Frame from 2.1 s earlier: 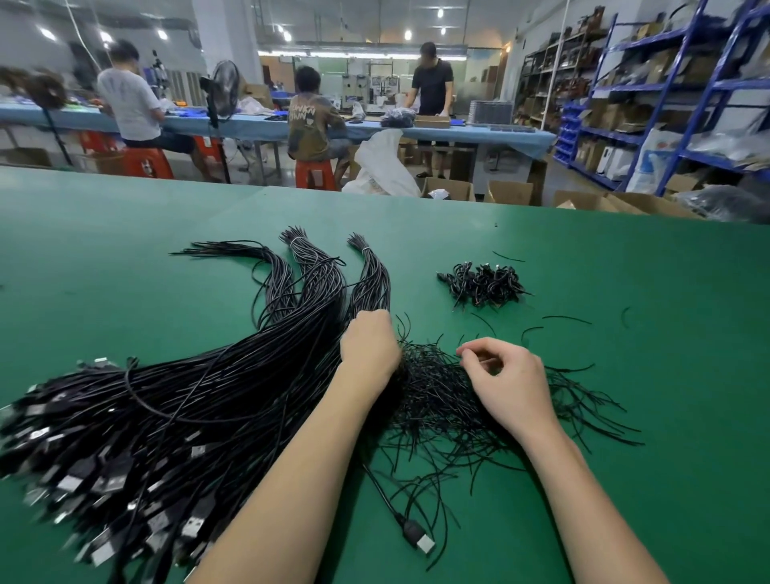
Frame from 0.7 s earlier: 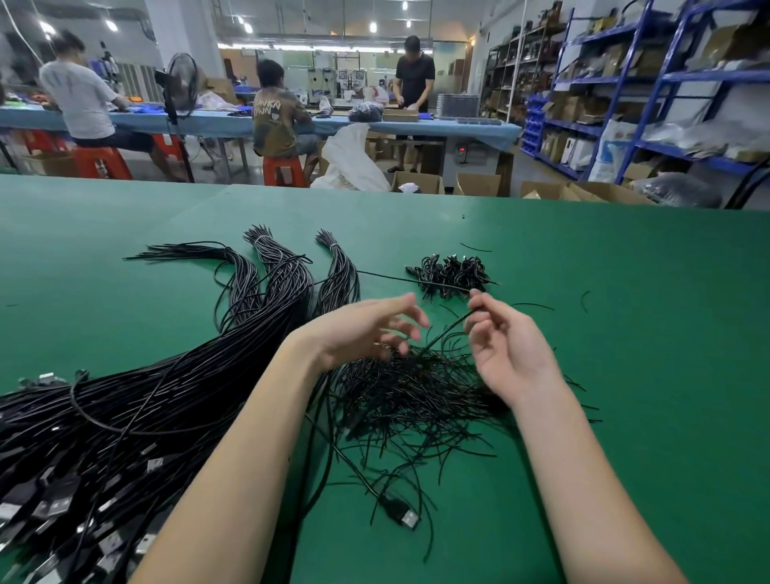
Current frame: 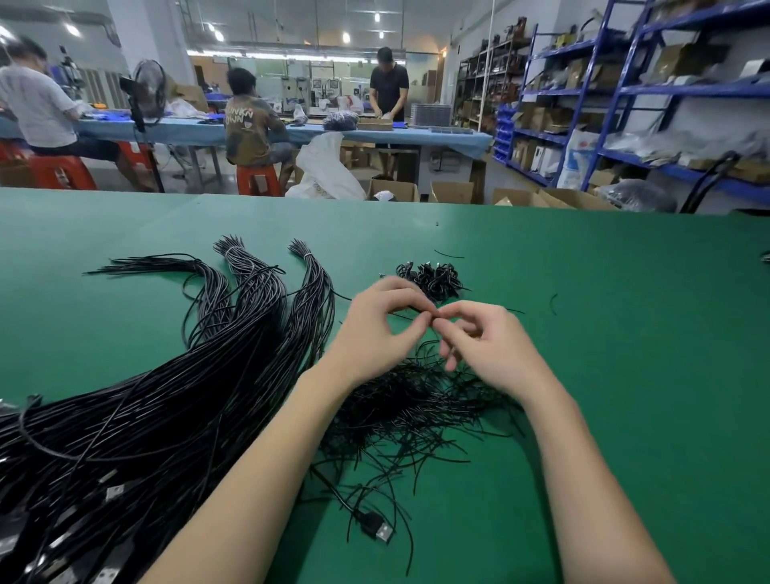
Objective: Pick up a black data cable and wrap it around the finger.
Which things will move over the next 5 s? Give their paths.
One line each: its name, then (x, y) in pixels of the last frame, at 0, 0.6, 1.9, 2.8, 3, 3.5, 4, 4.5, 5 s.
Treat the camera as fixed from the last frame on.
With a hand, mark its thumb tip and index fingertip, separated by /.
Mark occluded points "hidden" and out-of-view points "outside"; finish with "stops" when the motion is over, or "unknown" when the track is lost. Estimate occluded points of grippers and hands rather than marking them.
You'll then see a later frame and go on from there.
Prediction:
black USB data cable: (415, 318) (391, 334) (371, 317) (367, 310) (371, 330) (377, 326) (387, 335) (390, 344) (403, 344)
left hand: (427, 317)/(434, 314) (382, 268)/(436, 278) (365, 254)/(418, 259) (348, 255)/(403, 261) (378, 267)/(437, 303) (403, 307)/(415, 313) (402, 309)/(416, 315) (416, 320)/(426, 327) (435, 337)/(439, 346)
right hand: (433, 320)/(428, 324) (398, 344)/(390, 359) (377, 347)/(380, 370) (383, 327)/(392, 363) (401, 358)/(422, 376) (416, 299)/(406, 295) (402, 338)/(405, 321) (409, 347)/(409, 341) (370, 306)/(388, 314)

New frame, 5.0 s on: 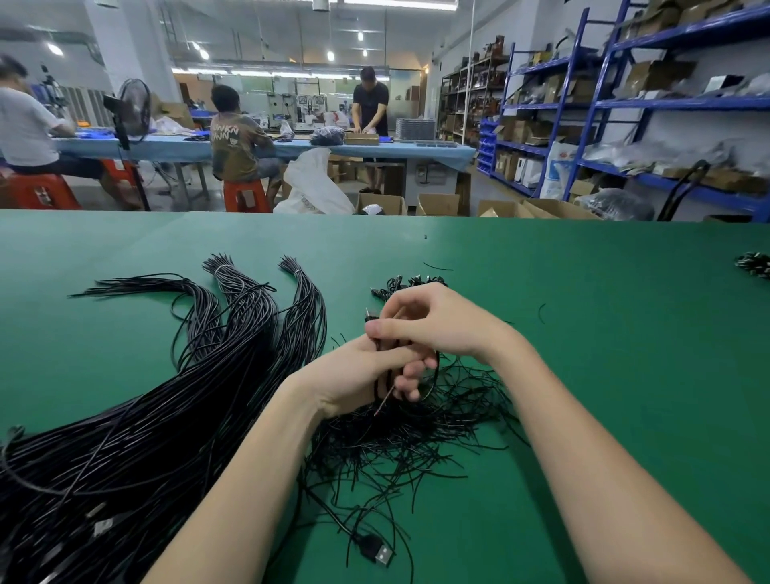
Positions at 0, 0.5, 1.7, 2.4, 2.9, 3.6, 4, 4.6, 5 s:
black USB data cable: (397, 361) (401, 353) (402, 353) (372, 342) (374, 349) (400, 331) (407, 370) (405, 363) (413, 358)
left hand: (428, 353)/(433, 362) (409, 328)/(408, 343) (416, 330)/(433, 337) (377, 299)/(385, 314) (361, 294)/(368, 321) (423, 350)/(447, 352) (432, 360)/(441, 369) (426, 348)/(443, 370) (428, 344)/(440, 358)
right hand: (364, 324)/(382, 331) (393, 312)/(393, 318) (405, 326)/(402, 316) (378, 360)/(386, 359) (387, 369)/(390, 374) (382, 334)/(396, 334) (403, 325)/(425, 348) (413, 334)/(419, 345) (424, 325)/(426, 331)

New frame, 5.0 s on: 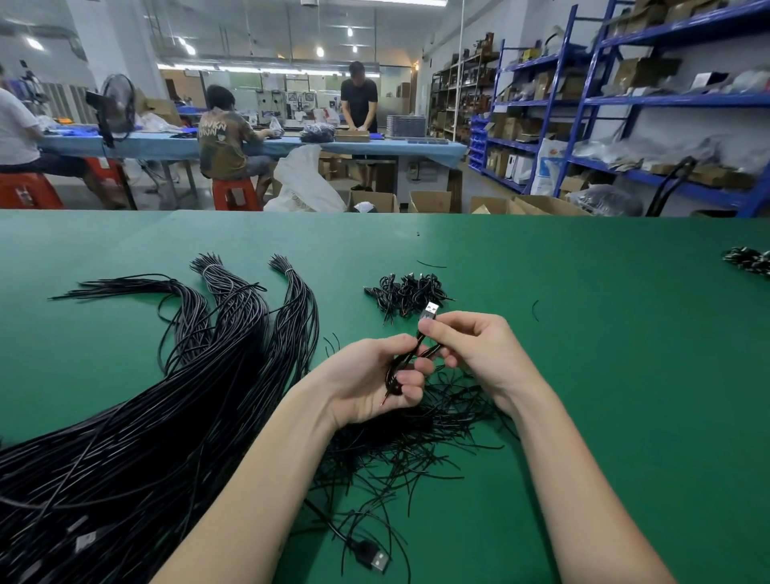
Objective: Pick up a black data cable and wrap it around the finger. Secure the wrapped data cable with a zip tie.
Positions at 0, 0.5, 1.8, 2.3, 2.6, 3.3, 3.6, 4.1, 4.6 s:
black USB data cable: (407, 359) (409, 348) (406, 338) (428, 358) (435, 363) (448, 364) (450, 366) (390, 333) (390, 333)
left hand: (422, 344)/(435, 358) (421, 338)/(429, 346) (416, 333)/(427, 339) (434, 355)/(446, 367) (443, 361)/(455, 382) (440, 364)/(441, 395) (457, 367)/(466, 390) (396, 335)/(412, 343) (399, 334)/(415, 340)
right hand: (418, 325)/(420, 331) (418, 311)/(426, 311) (424, 314)/(426, 314) (417, 310)/(434, 344) (427, 314)/(453, 354) (440, 324)/(460, 354) (441, 315)/(471, 354) (437, 404)/(441, 397) (415, 370)/(420, 363)

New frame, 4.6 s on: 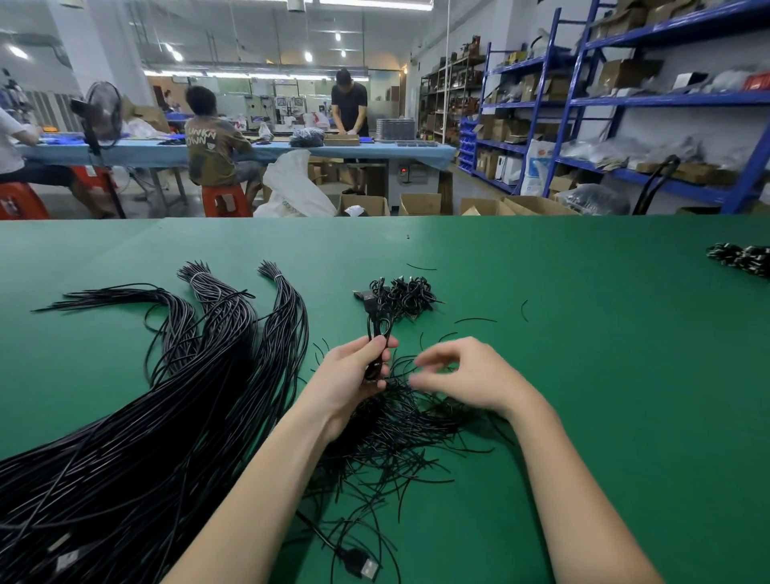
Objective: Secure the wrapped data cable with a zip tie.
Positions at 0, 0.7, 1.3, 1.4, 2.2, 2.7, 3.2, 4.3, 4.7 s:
black USB data cable: (378, 337) (404, 355) (409, 344) (413, 344) (379, 333) (376, 333) (392, 332) (400, 344) (414, 373)
black twist tie: hidden hidden hidden hidden (415, 400) (440, 371) (395, 340) (403, 353) (407, 373)
left hand: (387, 338)/(403, 344) (422, 362)/(429, 369) (411, 360)/(412, 380) (415, 353)/(417, 372) (382, 340)/(381, 342) (380, 339)/(381, 342) (389, 342)/(386, 342) (396, 341)/(403, 344) (401, 370)/(407, 372)
right hand: (404, 374)/(409, 367) (400, 341)/(403, 338) (394, 342)/(405, 338) (403, 340)/(411, 343) (410, 404)/(413, 398) (440, 370)/(441, 374) (401, 341)/(397, 340) (402, 355)/(392, 361) (410, 375)/(398, 380)

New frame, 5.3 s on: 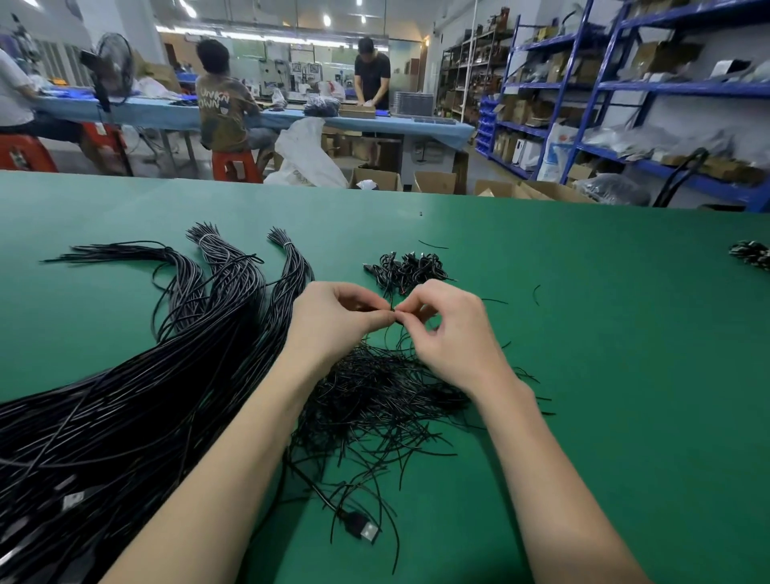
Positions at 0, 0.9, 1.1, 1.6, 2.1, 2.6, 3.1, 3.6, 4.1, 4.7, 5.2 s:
black USB data cable: (385, 311) (384, 313) (387, 313) (395, 320) (396, 320) (396, 312) (419, 312) (411, 310) (411, 320) (414, 311) (398, 307)
black twist tie: (393, 309) (405, 309) (408, 309) (414, 309) (401, 314) (399, 313) (413, 322) (411, 301) (414, 313) (420, 316) (405, 310)
left hand: (400, 315)/(389, 311) (400, 316)/(398, 313) (401, 316)/(403, 312) (409, 320)/(405, 315) (400, 317)/(402, 332) (399, 319)/(407, 323) (409, 329)/(413, 311) (400, 297)/(406, 304) (403, 312)/(411, 301) (407, 322)/(410, 303) (405, 308)/(408, 308)
right hand: (399, 314)/(400, 320) (410, 319)/(406, 314) (408, 309)/(409, 312) (415, 315)/(415, 320) (406, 314)/(404, 313) (401, 313)/(404, 320) (415, 327)/(406, 329) (418, 299)/(418, 303) (411, 311)/(408, 315) (409, 314)/(407, 321) (408, 309)/(410, 311)

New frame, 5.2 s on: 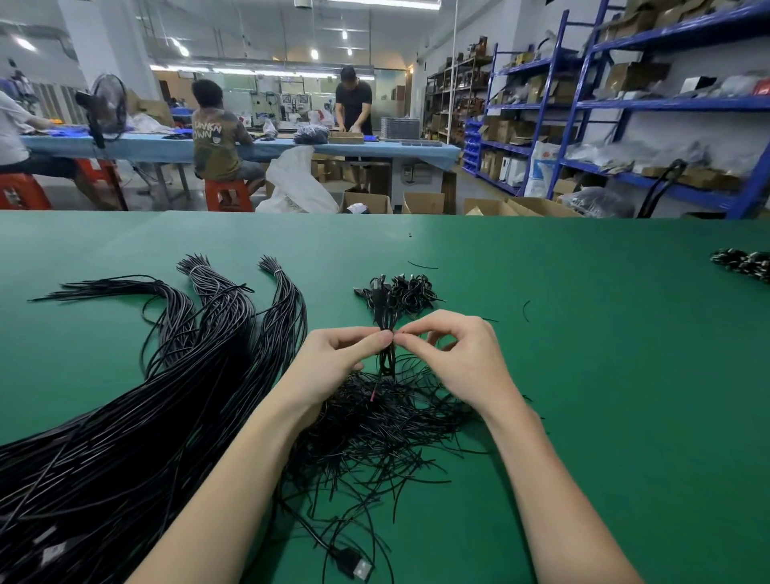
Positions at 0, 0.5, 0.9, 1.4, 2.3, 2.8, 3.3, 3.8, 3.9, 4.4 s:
black USB data cable: (385, 334) (381, 333) (383, 334) (382, 332) (377, 325) (372, 323) (370, 324) (396, 295) (400, 279) (408, 293)
black twist tie: (392, 336) (388, 332) (393, 337) (394, 335) (384, 327) (378, 327) (375, 325) hidden hidden hidden
left hand: (391, 335)/(395, 334) (388, 333)/(388, 332) (392, 333)/(392, 331) (390, 335)/(397, 341) (383, 322)/(385, 320) (376, 317)/(375, 314) (375, 325)/(370, 321) (368, 326)/(372, 328) (373, 329)/(379, 332) (373, 330)/(381, 334)
right hand: (394, 335)/(397, 337) (390, 325)/(392, 327) (400, 335)/(396, 346) (397, 342)/(399, 338) (389, 328)/(385, 333) (384, 326)/(379, 342) (396, 330)/(391, 327) (389, 307)/(398, 303) (392, 286)/(404, 284) (405, 299)/(406, 291)

